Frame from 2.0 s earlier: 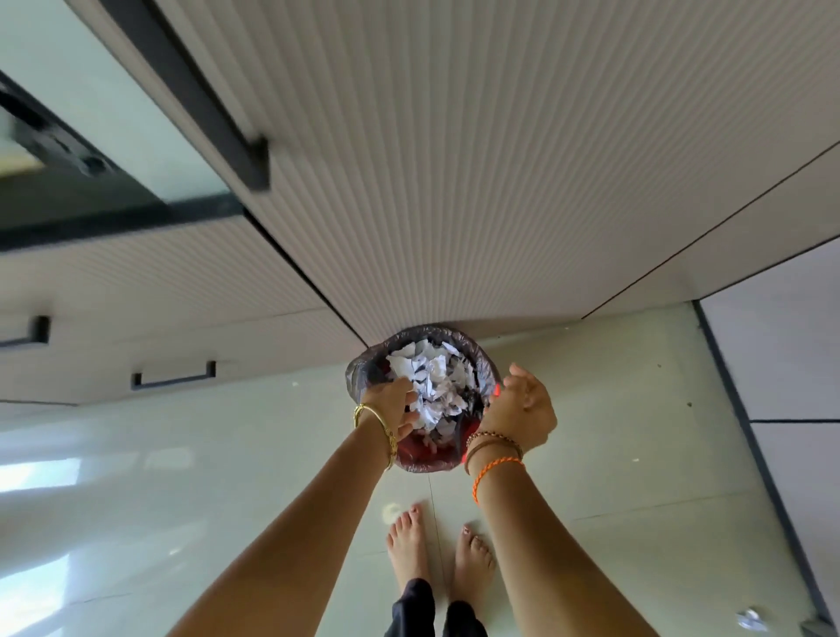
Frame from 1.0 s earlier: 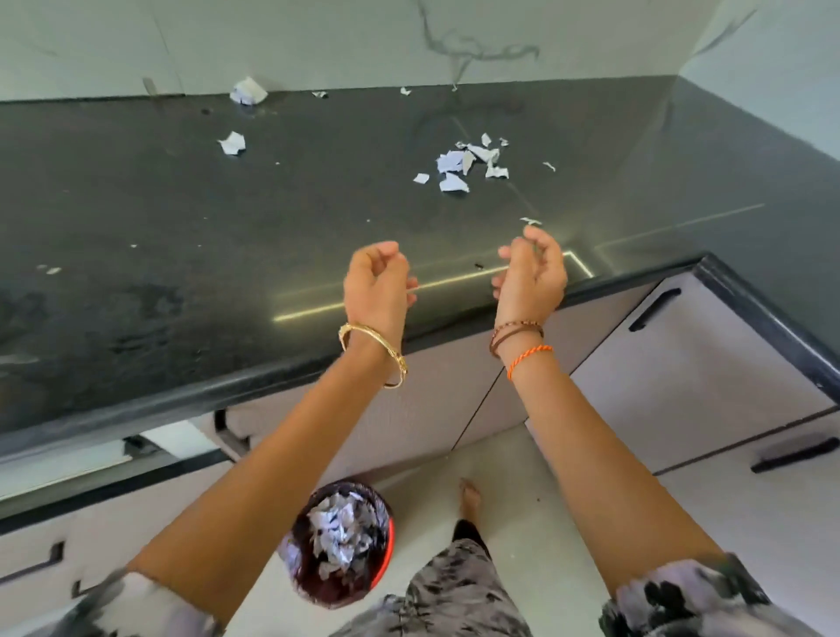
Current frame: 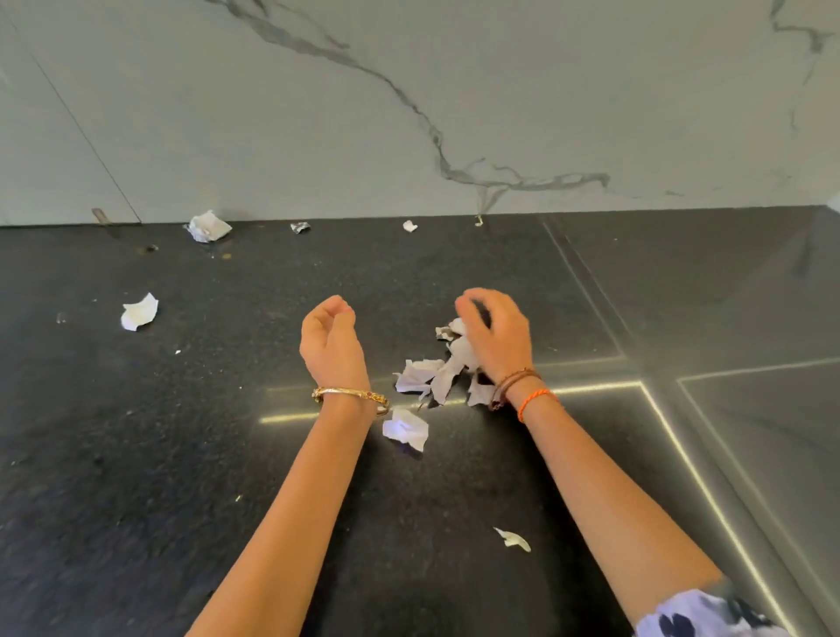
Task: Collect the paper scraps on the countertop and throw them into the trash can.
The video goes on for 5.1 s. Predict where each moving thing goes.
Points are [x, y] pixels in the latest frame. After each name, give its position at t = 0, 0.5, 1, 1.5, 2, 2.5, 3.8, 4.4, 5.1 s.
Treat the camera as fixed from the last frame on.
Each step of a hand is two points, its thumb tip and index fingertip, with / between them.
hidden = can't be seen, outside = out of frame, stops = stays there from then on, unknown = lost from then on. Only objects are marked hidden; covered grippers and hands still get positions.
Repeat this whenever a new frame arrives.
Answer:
bunch of white paper scraps: [440, 374] [412, 407] [370, 390] [450, 367] [392, 376] [384, 377] [193, 321] [232, 328] [270, 329]
small white paper scrap: [340, 398] [340, 398] [340, 398] [340, 398] [340, 398] [340, 398] hidden [345, 303] hidden
left hand: [345, 313]/[342, 298] [338, 326]/[349, 320] [295, 317]/[313, 314] [361, 331]/[390, 332] [393, 343]/[419, 342] [379, 342]/[400, 330] [188, 300]/[212, 279] [232, 312]/[247, 295] [273, 302]/[298, 292]
right hand: [459, 301]/[461, 296] [433, 350]/[422, 335] [359, 391]/[377, 382] [450, 314]/[456, 339] [378, 360]/[376, 333] [378, 366]/[425, 283] [266, 389]/[283, 355] [340, 269]/[357, 308] [274, 220]/[251, 255]

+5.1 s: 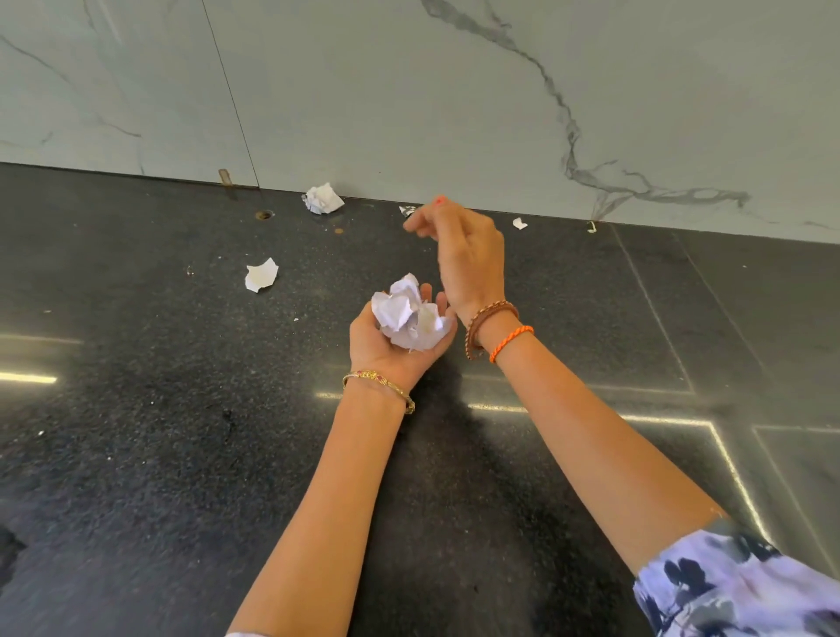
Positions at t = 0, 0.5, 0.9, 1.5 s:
bunch of white paper scraps: [409, 313] [388, 284] [375, 270] [315, 270]
left hand: [401, 284]/[428, 279] [373, 254]/[403, 247] [358, 247]/[378, 237] [291, 248]/[312, 236]
right hand: [435, 202]/[404, 235] [507, 219]/[490, 227] [548, 215]/[571, 216] [378, 218]/[396, 212]

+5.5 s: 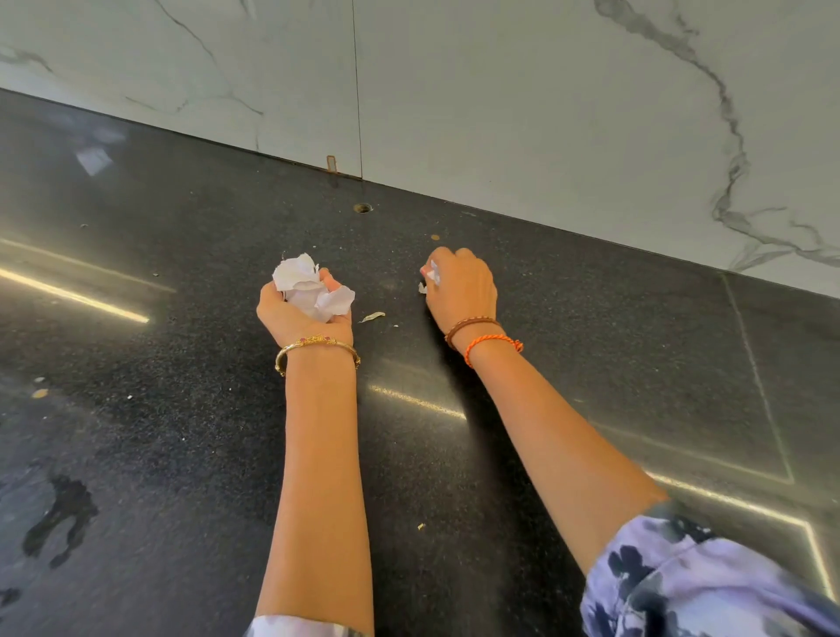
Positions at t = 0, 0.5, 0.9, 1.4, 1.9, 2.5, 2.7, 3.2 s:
bunch of white paper scraps: hidden hidden hidden [443, 403] outside outside outside outside
crumpled white paper ball: [429, 274] [464, 306] [503, 342] [576, 409] hidden hidden hidden hidden
right hand: [425, 266]/[433, 264] [343, 301]/[374, 291] unknown

